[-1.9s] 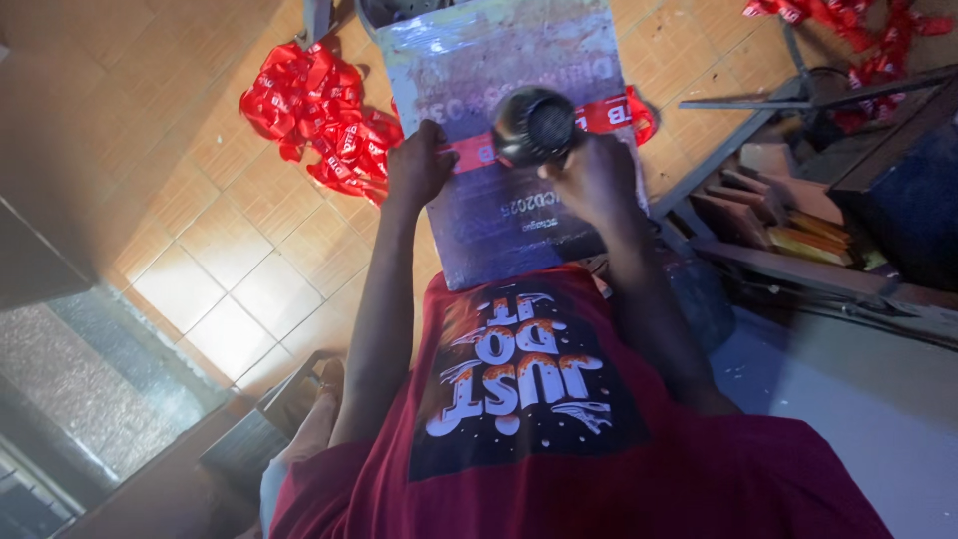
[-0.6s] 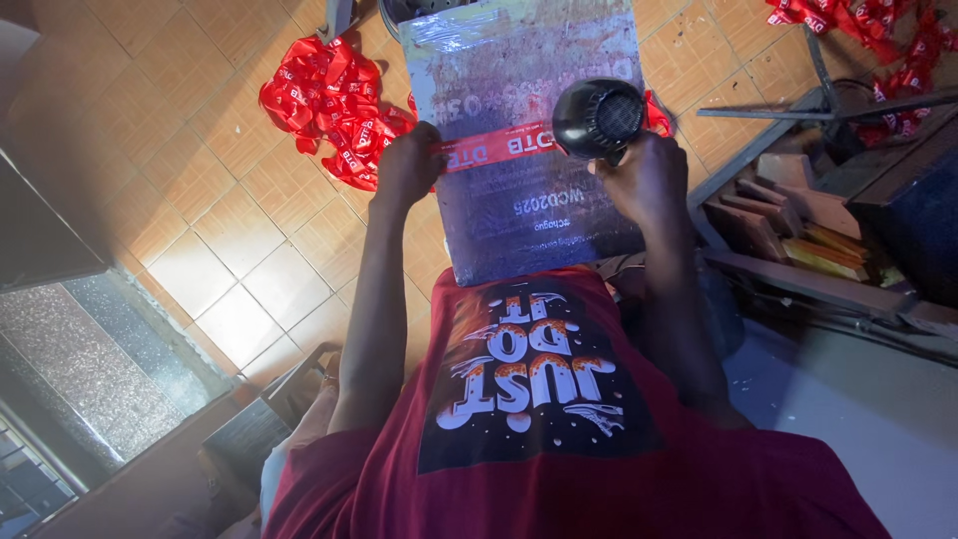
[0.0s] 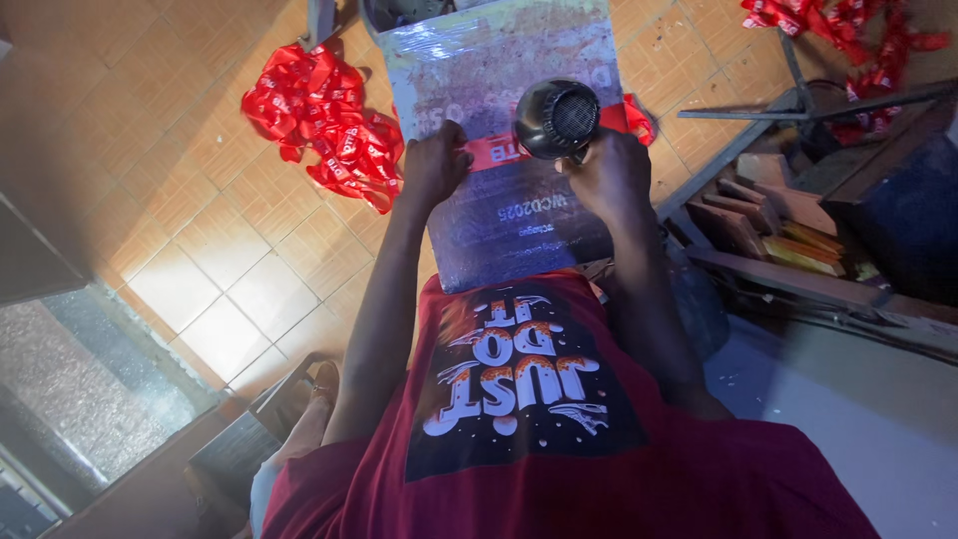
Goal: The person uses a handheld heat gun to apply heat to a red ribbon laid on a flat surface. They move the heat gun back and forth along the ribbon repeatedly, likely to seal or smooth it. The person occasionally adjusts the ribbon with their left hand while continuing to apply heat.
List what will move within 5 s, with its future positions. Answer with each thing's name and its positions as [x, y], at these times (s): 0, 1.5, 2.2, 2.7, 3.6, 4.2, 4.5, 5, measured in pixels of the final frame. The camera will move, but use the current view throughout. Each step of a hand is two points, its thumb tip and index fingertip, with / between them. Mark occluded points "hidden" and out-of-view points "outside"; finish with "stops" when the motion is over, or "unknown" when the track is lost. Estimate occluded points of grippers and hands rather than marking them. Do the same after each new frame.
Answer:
black heat gun: [558, 120] [542, 147] [565, 129] [577, 119] [556, 117] [520, 121] [559, 115] [534, 133]
long red printed ribbon: [495, 150] [483, 152] [485, 147] [500, 144] [489, 146] [472, 151] [491, 144] [485, 146]
left hand: [469, 159]/[459, 141] [464, 156]/[456, 140] [441, 165]/[430, 145] [466, 155]/[452, 135] [464, 152]/[450, 137] [459, 153]/[451, 135] [458, 154]/[451, 138] [477, 144]/[471, 137]
right hand: [563, 162]/[584, 156] [556, 184]/[570, 181] [566, 177]/[585, 172] [571, 169]/[593, 154] [561, 163]/[568, 160] [530, 166]/[541, 156] [562, 161]/[576, 159] [540, 177]/[559, 172]

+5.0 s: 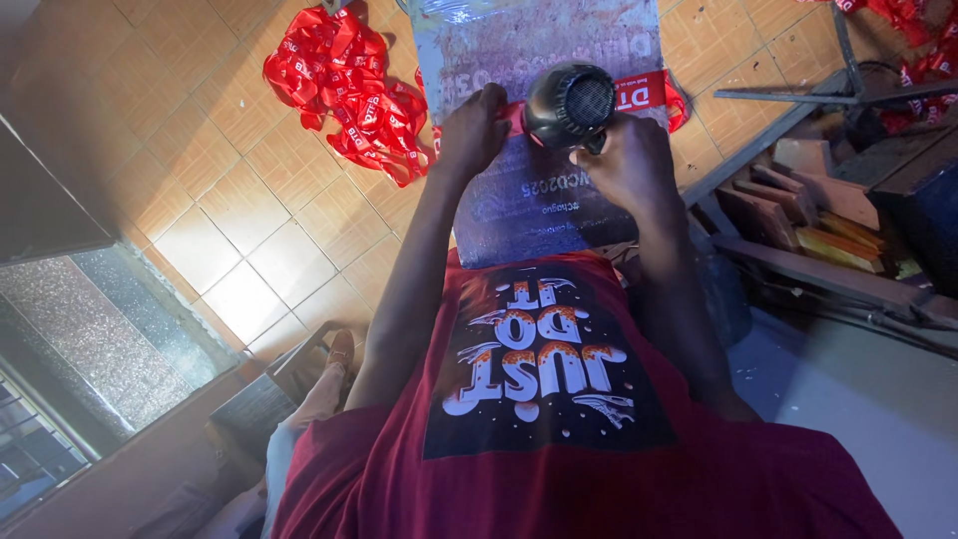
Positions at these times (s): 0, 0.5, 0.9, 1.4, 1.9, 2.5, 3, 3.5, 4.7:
black heat gun: [569, 106] [604, 87] [551, 96] [608, 89] [578, 110] [577, 106] [555, 118] [604, 102] [625, 87]
long red printed ribbon: [515, 118] [511, 123] [497, 127] [524, 122] [510, 124] [508, 124] [499, 126] [522, 122] [530, 123]
left hand: [507, 116]/[501, 108] [437, 138]/[428, 124] [484, 127]/[470, 112] [487, 122]/[470, 111] [486, 119]/[469, 111] [473, 104]/[467, 108] [481, 101]/[468, 110] [481, 101]/[467, 110] [480, 130]/[471, 121]
right hand: [572, 153]/[593, 149] [599, 139]/[618, 137] [560, 142]/[578, 138] [601, 141]/[619, 132] [580, 158]/[597, 151] [579, 156]/[598, 146] [562, 161]/[583, 153] [601, 155]/[618, 149] [616, 142]/[635, 131]

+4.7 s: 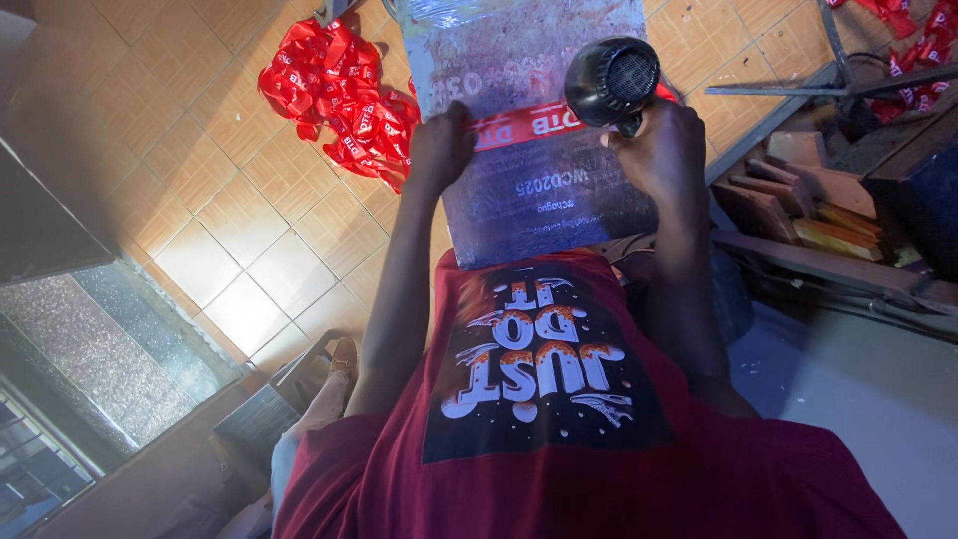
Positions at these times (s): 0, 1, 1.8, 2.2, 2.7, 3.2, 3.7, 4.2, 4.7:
black heat gun: [611, 84] [579, 105] [551, 128] [577, 109] [538, 123] [583, 115] [566, 115] [585, 99] [573, 99]
long red printed ribbon: [519, 124] [508, 131] [492, 134] [504, 132] [484, 136] [511, 131] [495, 136] [512, 128] [502, 124]
left hand: [471, 133]/[461, 125] [476, 148]/[461, 121] [476, 155]/[461, 123] [477, 160]/[462, 123] [476, 159]/[459, 121] [472, 139]/[473, 122] [449, 143]/[451, 130] [472, 142]/[466, 122] [460, 111]/[457, 118]
right hand: [604, 138]/[622, 126] [581, 158]/[598, 146] [560, 172]/[581, 162] [578, 160]/[595, 147] [549, 167]/[565, 158] [593, 165]/[607, 156] [573, 166]/[588, 157] [586, 154]/[600, 143] [570, 149]/[587, 141]

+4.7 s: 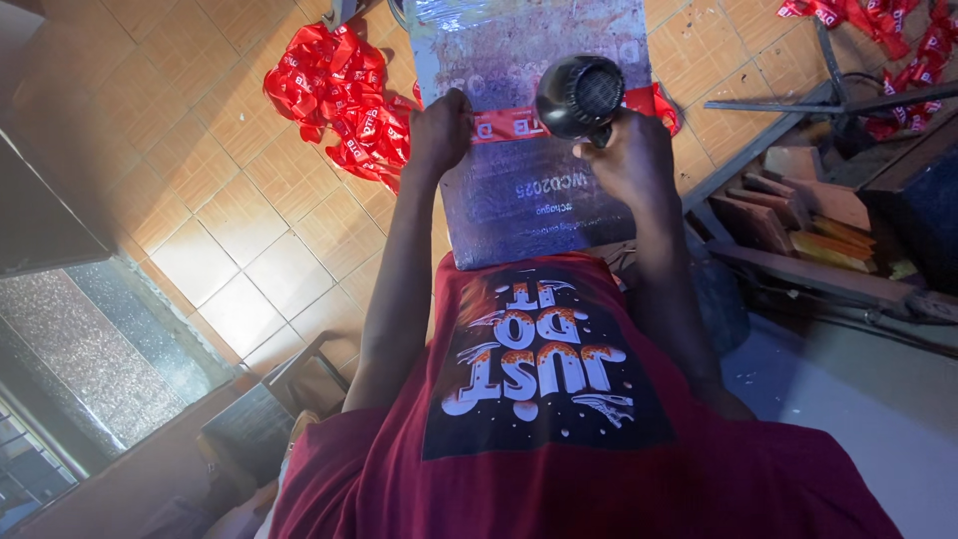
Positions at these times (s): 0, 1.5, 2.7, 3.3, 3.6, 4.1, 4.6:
black heat gun: [579, 99] [543, 112] [570, 102] [610, 102] [607, 99] [566, 89] [605, 98]
long red printed ribbon: [507, 124] [487, 126] [504, 123] [533, 127] [514, 125] [499, 129] [520, 128]
left hand: [466, 111]/[463, 117] [469, 122]/[463, 113] [475, 122]/[464, 113] [508, 132]/[502, 128] [451, 137]/[442, 135] [478, 129]/[465, 122] [478, 130]/[465, 122]
right hand: [575, 148]/[592, 140] [549, 158]/[565, 147] [569, 151]/[587, 140] [598, 153]/[618, 145] [598, 149]/[617, 139] [558, 145]/[574, 132] [600, 142]/[619, 142]

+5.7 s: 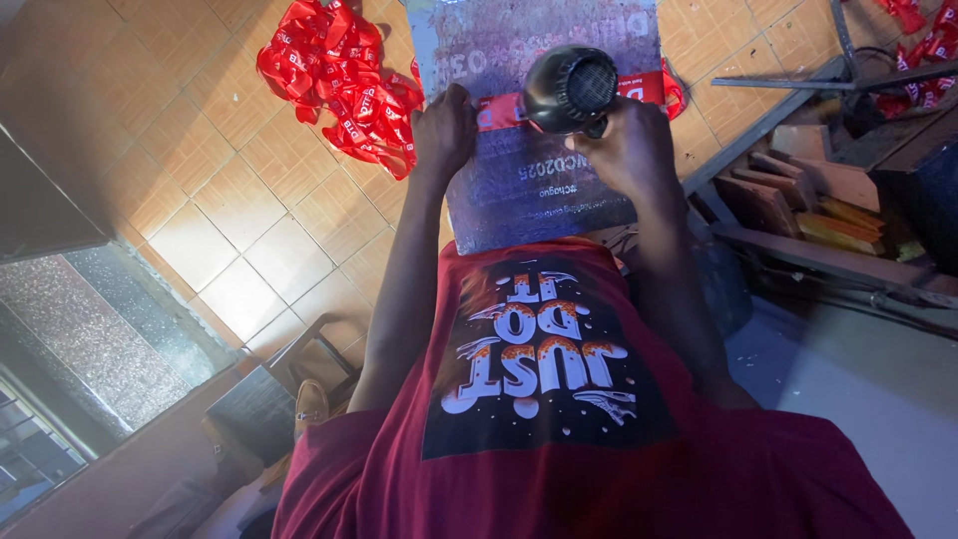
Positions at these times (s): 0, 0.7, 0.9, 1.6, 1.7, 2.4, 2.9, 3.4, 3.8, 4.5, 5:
black heat gun: [570, 91] [603, 92] [577, 98] [639, 77] [625, 80] [604, 85] [569, 109] [599, 108] [546, 108] [574, 99] [597, 100]
long red printed ribbon: [501, 111] [517, 111] [507, 112] [520, 116] [519, 116] [519, 115] [503, 118] [517, 116] [490, 120] [509, 117] [505, 118]
left hand: [475, 100]/[464, 103] [477, 104]/[462, 107] [473, 105]/[469, 106] [436, 123]/[433, 115] [450, 121]/[445, 116] [479, 113]/[465, 109] [482, 99]/[466, 103] [477, 100]/[466, 102] [471, 110]/[466, 105] [481, 113]/[479, 107] [442, 120]/[444, 113]
right hand: [567, 139]/[584, 129] [597, 141]/[615, 133] [574, 143]/[592, 139] [619, 132]/[643, 125] [609, 131]/[633, 123] [595, 137]/[616, 126] [574, 151]/[592, 149] [596, 156]/[615, 149] [553, 155]/[572, 142] [571, 143]/[588, 136] [591, 147]/[608, 137]

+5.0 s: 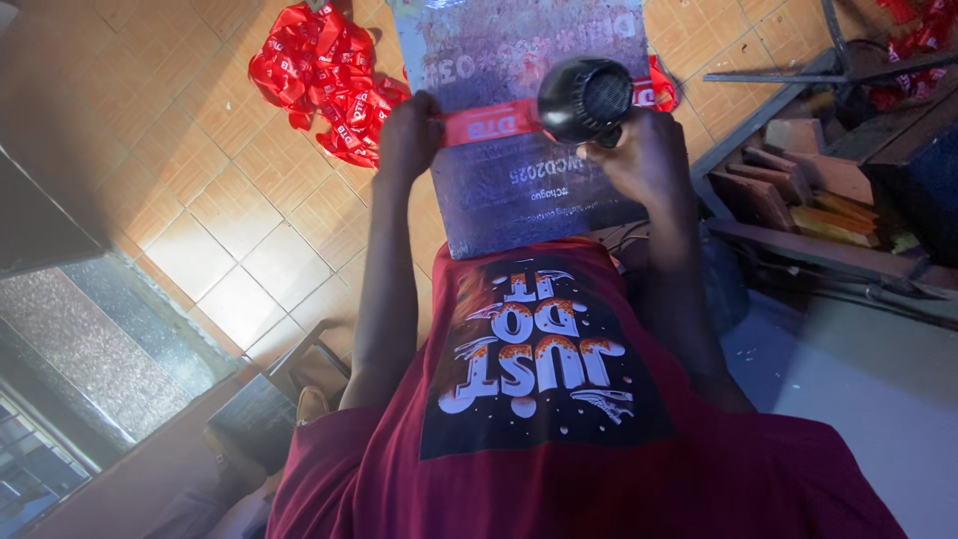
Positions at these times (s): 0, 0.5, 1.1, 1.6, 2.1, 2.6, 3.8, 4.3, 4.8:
black heat gun: [585, 102] [588, 86] [611, 86] [579, 98] [596, 102] [545, 111] [572, 85] [624, 82] [550, 94]
long red printed ribbon: [495, 121] [513, 119] [524, 117] [509, 120] [518, 119] [492, 125] [511, 123] [525, 118] [493, 125]
left hand: [432, 126]/[434, 119] [479, 113]/[473, 109] [480, 117]/[473, 104] [480, 116]/[474, 105] [481, 117]/[473, 107] [477, 117]/[471, 106] [487, 109]/[483, 104] [476, 111]/[473, 108] [478, 122]/[468, 108]
right hand: [581, 149]/[598, 139] [577, 136]/[595, 122] [598, 137]/[622, 126] [575, 146]/[595, 138] [592, 149]/[613, 142] [552, 152]/[571, 141] [572, 134]/[588, 121] [612, 132]/[634, 125] [551, 144]/[568, 130]

